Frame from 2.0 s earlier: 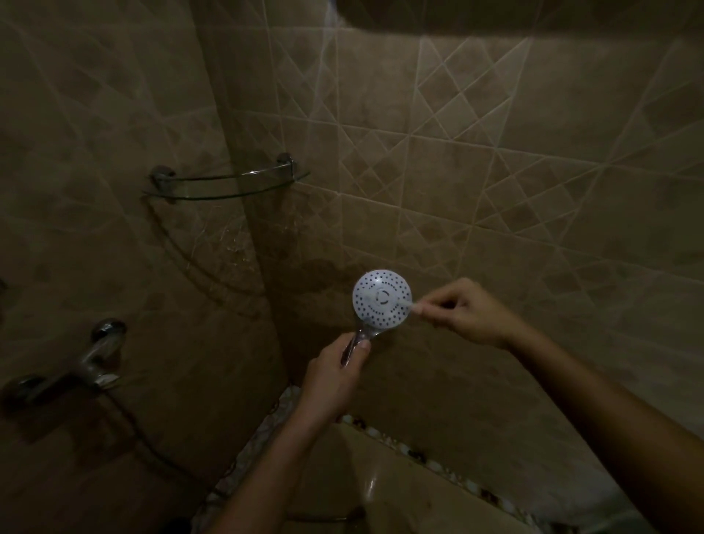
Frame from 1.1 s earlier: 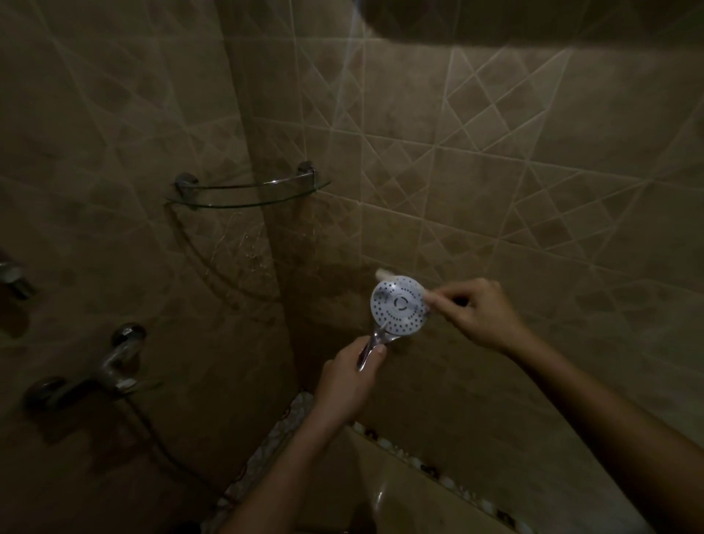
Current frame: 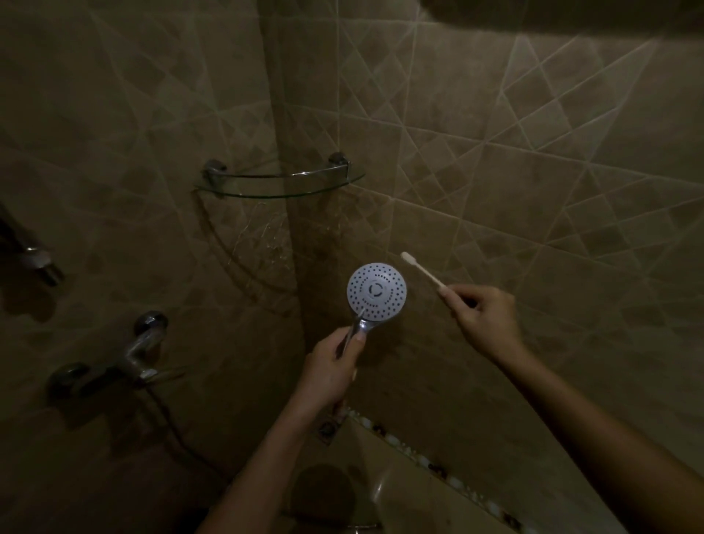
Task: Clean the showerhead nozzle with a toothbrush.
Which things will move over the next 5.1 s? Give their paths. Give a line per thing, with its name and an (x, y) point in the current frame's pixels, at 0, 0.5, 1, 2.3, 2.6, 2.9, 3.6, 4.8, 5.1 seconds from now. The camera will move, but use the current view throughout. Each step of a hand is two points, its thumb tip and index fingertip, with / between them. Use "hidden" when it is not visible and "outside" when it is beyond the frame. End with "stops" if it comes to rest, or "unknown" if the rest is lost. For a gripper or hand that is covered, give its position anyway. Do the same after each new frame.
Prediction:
chrome handheld showerhead: (371, 307) (315, 286) (242, 213) (263, 217) (303, 230) (317, 246) (372, 365) (393, 500) (381, 466)
white toothbrush: (427, 273) (391, 249) (301, 151) (288, 168) stops
flexible metal shower hose: (218, 473) (218, 473) (218, 473) (218, 473) (218, 473) (218, 473) (218, 473) (269, 515) (259, 497)
left hand: (362, 332)/(367, 348) (308, 311)/(316, 327) (239, 236)/(247, 254) (258, 238)/(268, 243) (296, 255)/(305, 261) (315, 295)/(323, 295) (372, 441)/(365, 421) (374, 526)/(371, 518) (354, 481)/(350, 490)
right hand: (441, 291)/(432, 291) (397, 259)/(387, 266) (303, 152)/(302, 155) (294, 158)/(306, 152) (294, 248)/(296, 261) (309, 264)/(307, 270) (369, 389)/(369, 388) (394, 515)/(392, 513) (381, 481)/(378, 477)

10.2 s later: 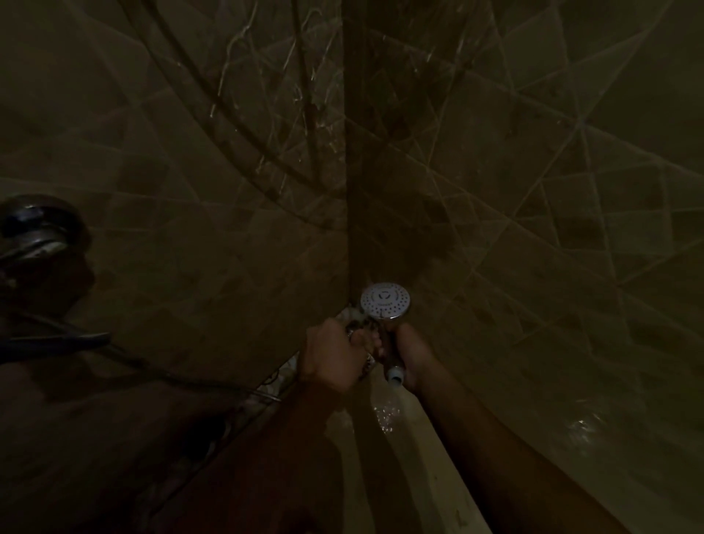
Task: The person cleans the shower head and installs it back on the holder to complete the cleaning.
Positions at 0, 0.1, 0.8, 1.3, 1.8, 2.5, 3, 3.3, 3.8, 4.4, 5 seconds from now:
chrome handheld showerhead: (386, 317) (385, 317) (380, 319) (377, 313) (335, 287) (407, 166) hidden hidden hidden hidden hidden
flexible metal shower hose: (231, 389) (229, 385) (229, 387) (270, 443) (174, 485) (198, 444) outside hidden hidden hidden hidden
left hand: (357, 327)/(347, 338) (360, 330)/(350, 348) (360, 331)/(351, 344) (289, 327)/(275, 346) (194, 311)/(185, 329) (269, 300)/(258, 330) (487, 280)/(489, 326) unknown
right hand: (381, 326)/(373, 332) (379, 326)/(374, 333) (372, 324)/(361, 331) (375, 322)/(363, 332) (335, 299)/(310, 319) (408, 201)/(378, 197) unknown

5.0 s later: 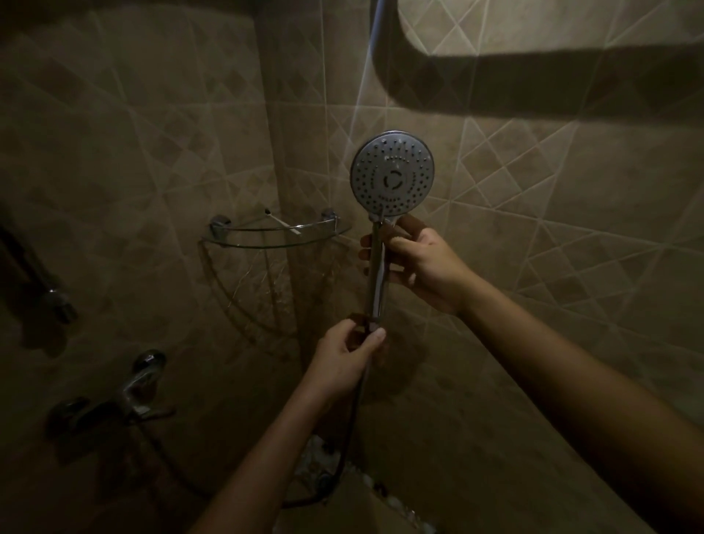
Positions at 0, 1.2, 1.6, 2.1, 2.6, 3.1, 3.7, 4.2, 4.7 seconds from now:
chrome handheld showerhead: (386, 211) (406, 223) (404, 223) (413, 229) (410, 231) (399, 229) (397, 234) (390, 243) (395, 244)
flexible metal shower hose: (303, 503) outside (306, 531) (308, 506) (306, 526) (314, 494) (315, 511) (320, 518) (322, 519)
left hand: (378, 329)/(383, 330) (389, 352)/(399, 361) (382, 349)/(393, 360) (379, 346)/(389, 353) (377, 348)/(389, 357) (382, 350)/(388, 349) (376, 355)/(385, 343) (387, 369)/(394, 366) (386, 369)/(394, 353)
right hand: (385, 241)/(372, 230) (397, 276)/(383, 247) (393, 278)/(385, 248) (389, 276)/(395, 255) (390, 273)/(383, 247) (380, 276)/(389, 265) (385, 293)/(382, 261) (385, 304)/(379, 273) (381, 302)/(381, 283)

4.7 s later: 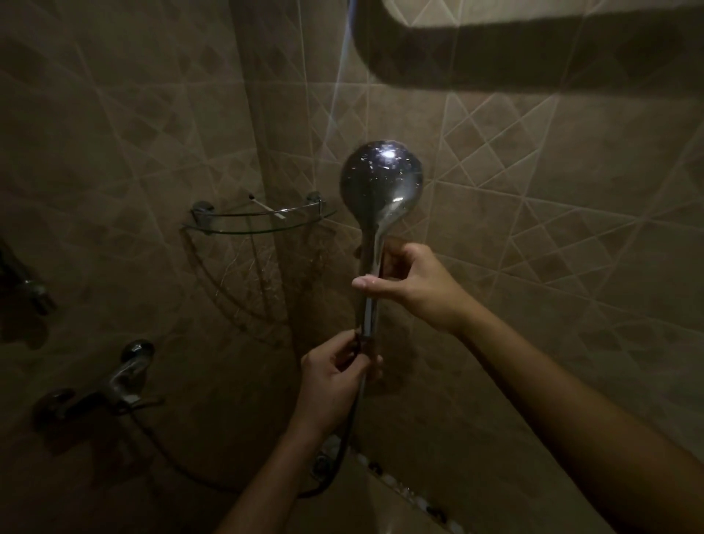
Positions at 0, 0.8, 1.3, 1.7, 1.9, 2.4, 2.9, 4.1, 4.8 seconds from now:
chrome handheld showerhead: (375, 224) (385, 232) (391, 232) (386, 233) (371, 238) (368, 233) (372, 239) (380, 249) (367, 256)
flexible metal shower hose: (307, 494) (307, 498) (308, 506) (310, 498) (317, 491) (317, 495) (320, 498) (322, 503) (323, 516)
left hand: (369, 349)/(377, 333) (364, 363)/(374, 342) (368, 356)/(377, 343) (369, 352)/(377, 351) (375, 357)/(384, 357) (381, 355)/(384, 361) (379, 355)/(386, 355) (380, 367)/(390, 368) (382, 377)/(392, 378)
right hand: (362, 282)/(362, 263) (349, 288)/(355, 271) (350, 288)/(360, 264) (370, 287)/(361, 270) (362, 283)/(362, 279) (373, 288)/(363, 264) (367, 289)/(371, 277) (369, 313)/(375, 285) (374, 316)/(366, 294)

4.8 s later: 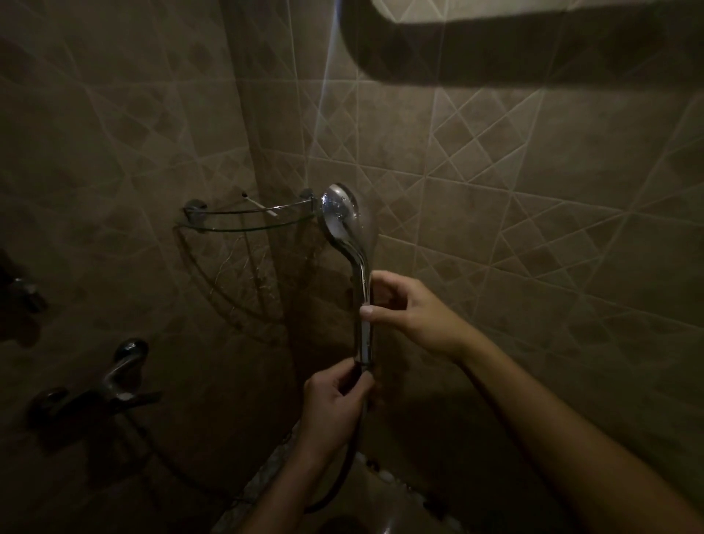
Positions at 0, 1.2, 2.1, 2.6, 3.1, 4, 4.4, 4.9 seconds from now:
chrome handheld showerhead: (355, 251) (372, 265) (353, 250) (366, 238) (353, 230) (357, 235) (364, 240) (354, 244)
left hand: (372, 370)/(381, 371) (380, 379)/(381, 390) (369, 362)/(377, 370) (367, 354)/(377, 355) (367, 347)/(375, 355) (368, 350)/(375, 358) (366, 357)/(371, 371) (362, 360)/(365, 375)
right hand: (362, 310)/(354, 288) (357, 323)/(373, 315) (357, 306)/(351, 290) (363, 306)/(353, 275) (359, 295)/(349, 278) (353, 292)/(352, 275) (361, 296)/(350, 276) (349, 301)/(347, 283)

